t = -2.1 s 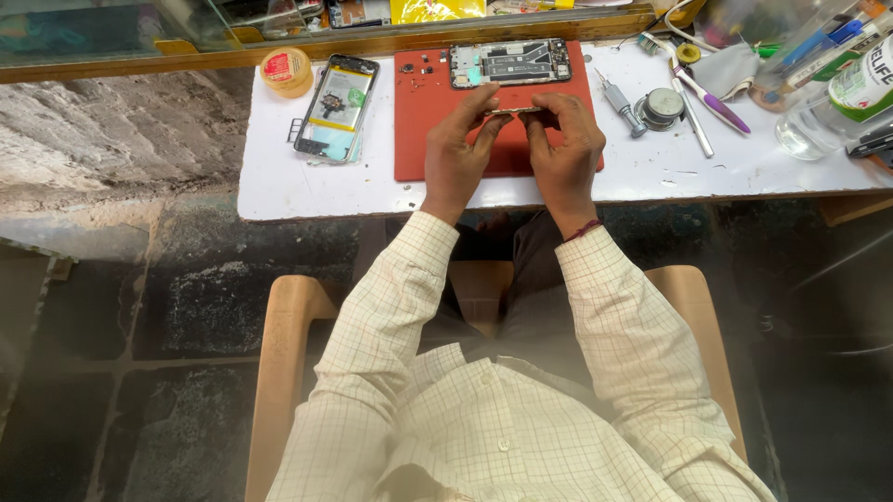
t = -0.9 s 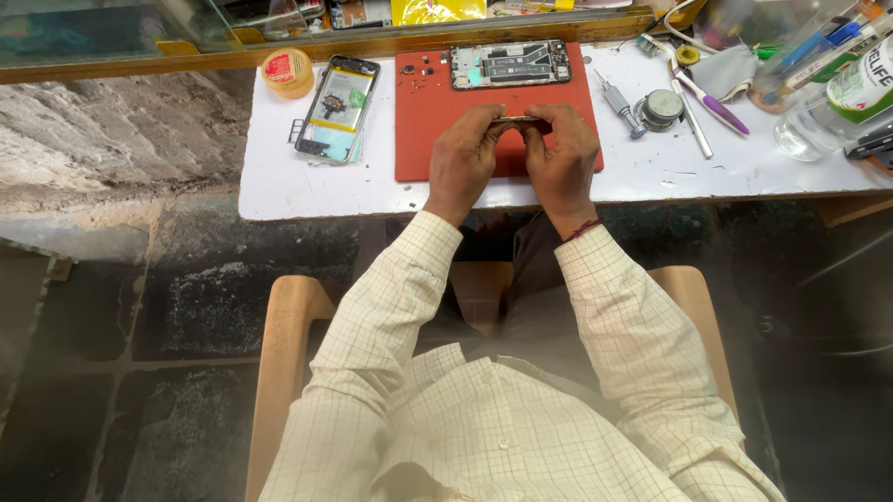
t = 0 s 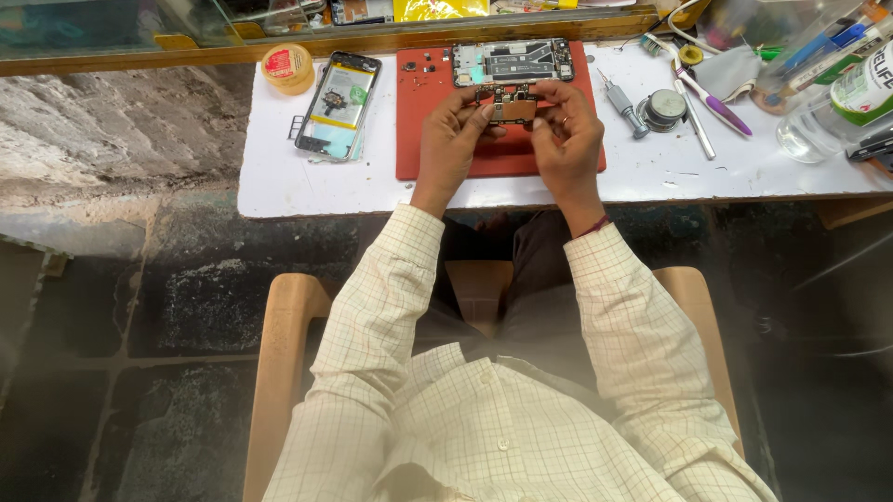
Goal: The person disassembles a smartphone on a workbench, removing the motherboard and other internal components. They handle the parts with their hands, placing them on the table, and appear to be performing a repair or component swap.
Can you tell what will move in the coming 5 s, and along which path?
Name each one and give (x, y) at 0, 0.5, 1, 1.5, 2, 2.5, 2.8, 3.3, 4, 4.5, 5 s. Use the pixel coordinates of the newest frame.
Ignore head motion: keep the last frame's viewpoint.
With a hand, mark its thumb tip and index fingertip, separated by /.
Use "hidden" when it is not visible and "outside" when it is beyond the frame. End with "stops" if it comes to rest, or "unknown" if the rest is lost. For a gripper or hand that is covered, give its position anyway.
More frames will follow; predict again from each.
left hand: (487, 108)/(490, 92) (478, 99)/(496, 104) (481, 99)/(487, 86) (503, 119)/(492, 81) (495, 117)/(486, 73) (496, 119)/(490, 78) (498, 120)/(488, 76) (500, 122)/(487, 72) (489, 105)/(493, 100) (482, 102)/(493, 113) (500, 108)/(503, 122)
right hand: (535, 118)/(536, 88) (531, 114)/(527, 106) (531, 111)/(532, 103) (538, 107)/(539, 93) (553, 98)/(543, 87) (556, 100)/(544, 86) (558, 104)/(544, 87) (555, 113)/(542, 82) (543, 105)/(537, 98) (540, 103)/(533, 112) (538, 107)/(537, 102)

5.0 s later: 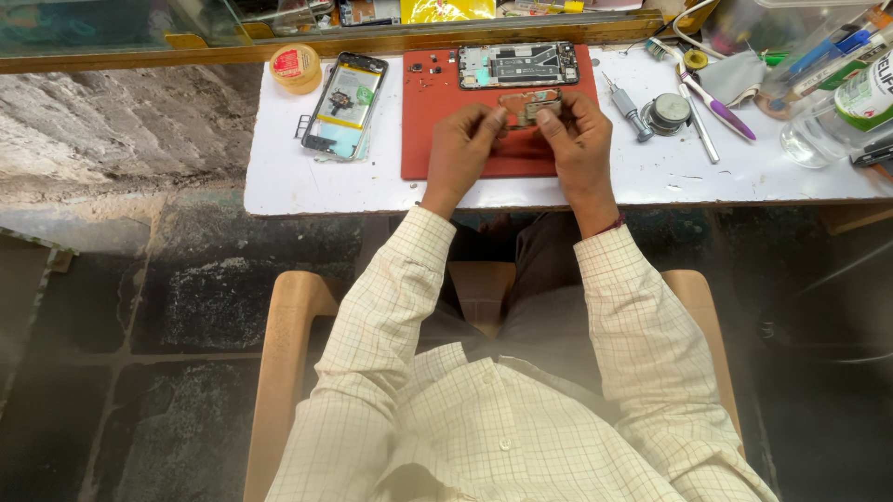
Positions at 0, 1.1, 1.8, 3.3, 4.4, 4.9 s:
smartphone motherboard with copper shield: (529, 106) (519, 112) (502, 106) (522, 112) (513, 116) (514, 112)
left hand: (504, 111)/(507, 125) (493, 114)/(493, 100) (491, 114)/(488, 81) (498, 136)/(519, 113) (503, 118)/(502, 103) (503, 114)/(502, 103)
right hand: (542, 110)/(541, 105) (547, 105)/(551, 93) (510, 137)/(516, 122) (534, 113)/(537, 89) (520, 120)/(521, 98) (523, 116)/(525, 101)

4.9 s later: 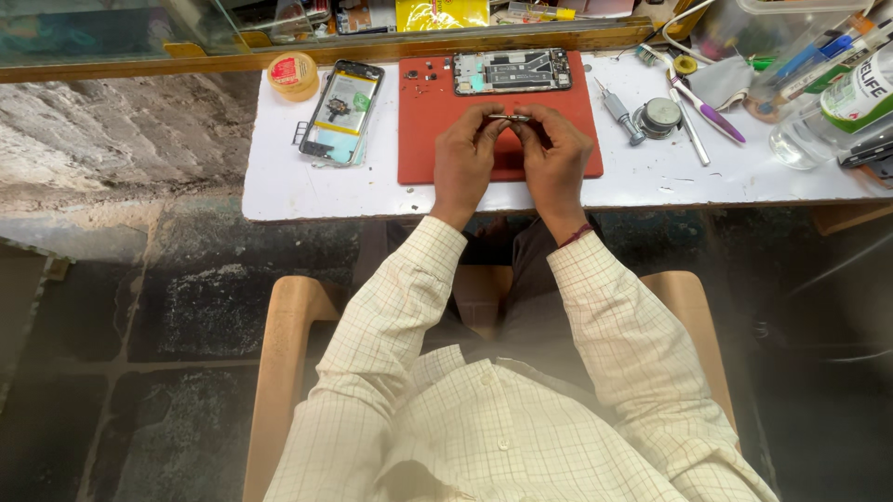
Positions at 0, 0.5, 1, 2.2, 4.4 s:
smartphone motherboard with copper shield: (509, 117) (510, 119) (513, 117) (506, 112) (484, 118)
clear plastic bottle with green and white label: (834, 110) (834, 110) (834, 110) (834, 110) (824, 147)
left hand: (499, 119)/(498, 108) (502, 120)/(498, 113) (504, 121)/(496, 96) (498, 131)/(481, 85) (446, 88)/(506, 90)
right hand: (519, 121)/(521, 107) (522, 121)/(527, 110) (523, 123)/(525, 107) (540, 120)/(534, 96) (888, 72)/outside

